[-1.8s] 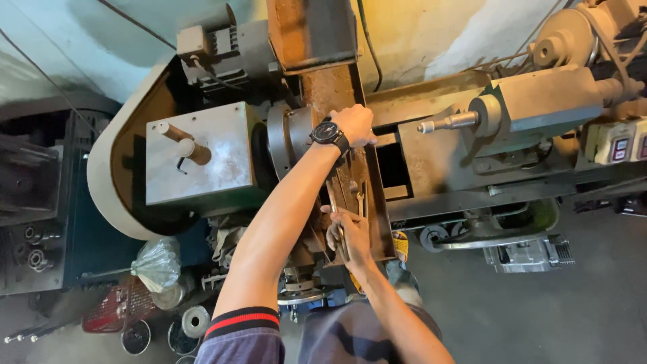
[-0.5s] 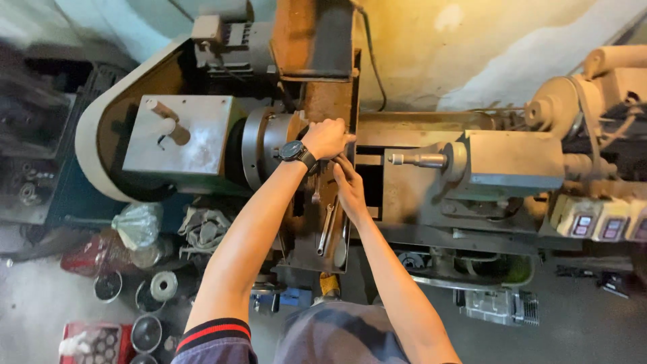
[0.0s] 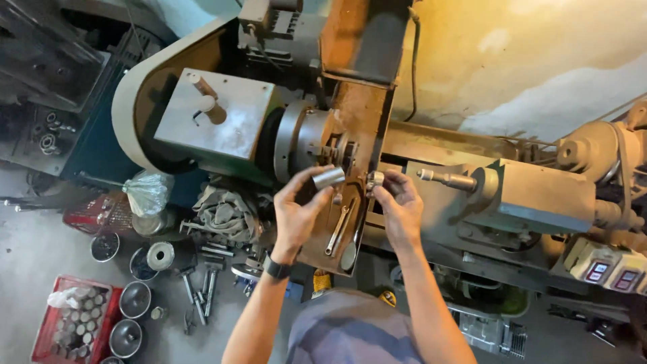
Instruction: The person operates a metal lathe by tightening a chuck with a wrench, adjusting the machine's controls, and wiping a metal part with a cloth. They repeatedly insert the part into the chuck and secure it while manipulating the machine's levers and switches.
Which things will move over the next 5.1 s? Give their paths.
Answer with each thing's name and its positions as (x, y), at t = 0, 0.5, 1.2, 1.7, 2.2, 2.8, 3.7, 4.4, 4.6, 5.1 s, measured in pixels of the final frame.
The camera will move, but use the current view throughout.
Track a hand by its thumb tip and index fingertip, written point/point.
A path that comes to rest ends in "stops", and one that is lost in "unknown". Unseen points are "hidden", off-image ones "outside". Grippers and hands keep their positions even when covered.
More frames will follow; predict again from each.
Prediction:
shiny steel cylinder: (329, 178) (316, 208) (287, 172) (267, 147) stops
small metal bearing sleeve: (376, 179) (341, 204) hidden hidden hidden hidden hidden hidden hidden hidden
grey and green hinged chuck guard: (364, 38) (364, 38) (364, 38) hidden hidden (304, 122) (338, 146) stops
black spoked handwheel: (467, 308) (467, 308) (467, 308) (467, 308) (467, 308) (467, 308) (464, 302) (478, 312) (476, 320) (471, 330)
grinding spindle carriage with motor and switches: (544, 198) (544, 198) (544, 198) (544, 198) (544, 198) (544, 198) (544, 198) (518, 201) (493, 202) (474, 199)
left hand: (330, 189)/(325, 168) (323, 215)/(327, 194) (292, 96)/(270, 47) unknown
right hand: (379, 189)/(385, 173) (338, 210)/(336, 199) (379, 220)/(374, 220) (408, 254)/(403, 253) (399, 262)/(394, 261) (430, 334)/(432, 333) (424, 339)/(415, 343) (432, 340)/(425, 336) (396, 309)/(398, 297) (478, 336)/(479, 344)

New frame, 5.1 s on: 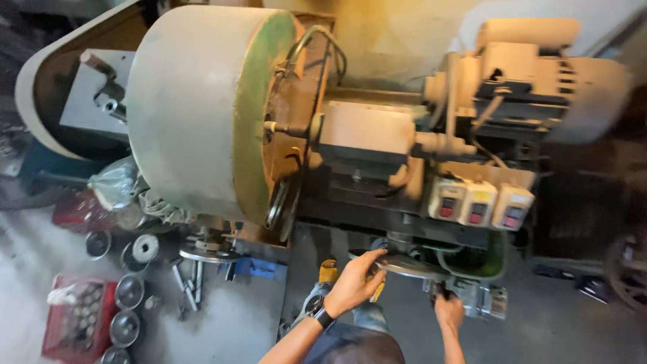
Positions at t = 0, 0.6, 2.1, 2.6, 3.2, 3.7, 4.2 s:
black spoked handwheel: (402, 266) (413, 261) (406, 251) (414, 252) stops
grinding spindle carriage with motor and switches: (368, 131) (384, 117) (384, 117) (378, 111) (380, 112) (385, 114) (389, 114)
left hand: (385, 271)/(386, 250) (453, 190)/(459, 166) (388, 246)/(389, 238) (384, 249)/(383, 237) (383, 252)/(383, 241) (386, 253)/(386, 241) (387, 251)/(388, 240)
right hand: (438, 285)/(442, 293) (482, 201)/(529, 194) (437, 267)/(435, 273) (437, 275)/(434, 278) (438, 276)/(435, 278) (438, 277)/(436, 279) (421, 272)/(420, 279)

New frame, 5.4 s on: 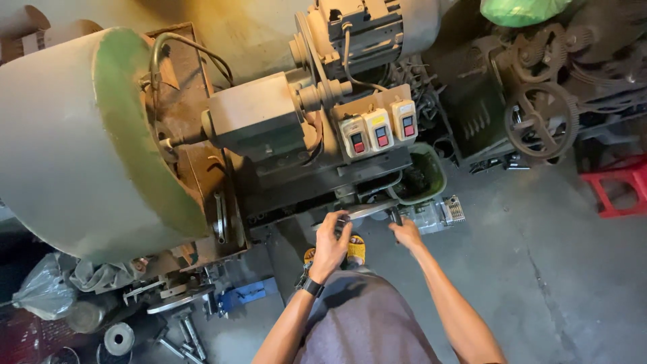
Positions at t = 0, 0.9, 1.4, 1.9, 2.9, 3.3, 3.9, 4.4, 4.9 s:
black spoked handwheel: (364, 210) (360, 219) (358, 217) (354, 220) (361, 223) (354, 218) (371, 210) (371, 210) (370, 237)
grinding spindle carriage with motor and switches: (254, 112) (250, 119) (254, 115) (251, 114) (266, 121) (263, 107) (263, 107) (263, 107) (272, 145)
left hand: (349, 224)/(346, 214) (329, 239)/(322, 223) (332, 234)/(326, 219) (320, 249)/(314, 236) (327, 238)/(321, 225) (358, 211)/(354, 195) (374, 173)/(370, 139) (376, 176)/(370, 143) (346, 223)/(341, 204)
right hand: (389, 223)/(394, 225) (327, 255)/(328, 255) (391, 226)/(397, 226) (316, 252)/(316, 257) (397, 237)/(405, 237) (389, 226)/(392, 224) (394, 174)/(398, 138) (391, 172)/(395, 136) (347, 268)/(356, 256)

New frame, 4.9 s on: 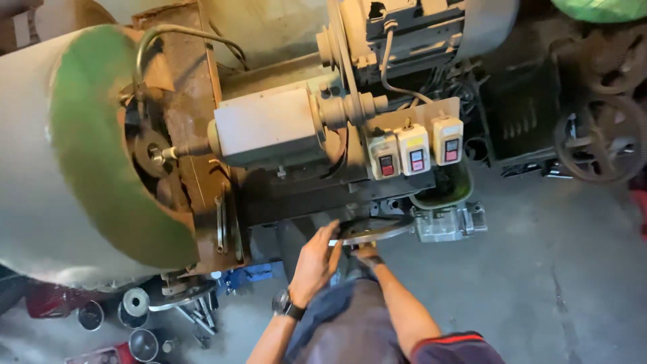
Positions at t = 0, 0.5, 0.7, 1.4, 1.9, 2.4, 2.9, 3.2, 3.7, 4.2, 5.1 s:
shiny steel cylinder: outside outside outside outside outside outside outside outside outside (22, 260) (163, 217)
grey and green hinged chuck guard: (81, 157) (81, 157) (81, 157) (81, 157) (102, 164) outside (48, 61) (59, 69) (75, 104) stops
black spoked handwheel: (372, 232) (352, 227) (357, 233) (328, 232) (300, 229) stops
grinding spindle carriage with motor and switches: (267, 126) (255, 132) (270, 131) (283, 104) (265, 104) stops
left hand: (339, 241)/(335, 219) (343, 240)/(341, 221) (344, 246)/(342, 228) (289, 262)/(282, 244) (133, 266)/(82, 270) outside outside outside outside (37, 275)/outside outside
right hand: (348, 250)/(360, 237) (380, 254)/(375, 258) (383, 241)/(384, 241) (389, 236)/(398, 235) (235, 287)/(242, 275) (178, 271)/(182, 262) (174, 235)/(177, 226) (184, 225)/(185, 220) (8, 262)/outside (50, 262)/(46, 239) (180, 227)/(182, 212)

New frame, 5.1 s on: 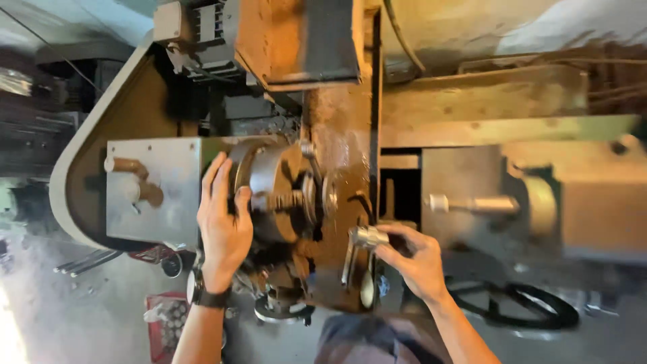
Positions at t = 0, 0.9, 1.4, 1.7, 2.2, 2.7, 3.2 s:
shiny steel cylinder: (371, 238) (349, 213) (344, 207) (344, 206) (346, 208) (337, 205) (340, 211)
left hand: (242, 187)/(227, 159) (238, 203)/(221, 182) (237, 201)/(222, 178) (239, 200)/(224, 176) (238, 194)/(217, 173) (319, 245)/(339, 215) (325, 246)/(341, 231)
right hand: (379, 251)/(379, 231) (352, 233)/(359, 208) (346, 229)/(352, 201) (344, 228)/(351, 200) (345, 222)/(347, 200) (341, 152)/(316, 171) (339, 153)/(314, 166)

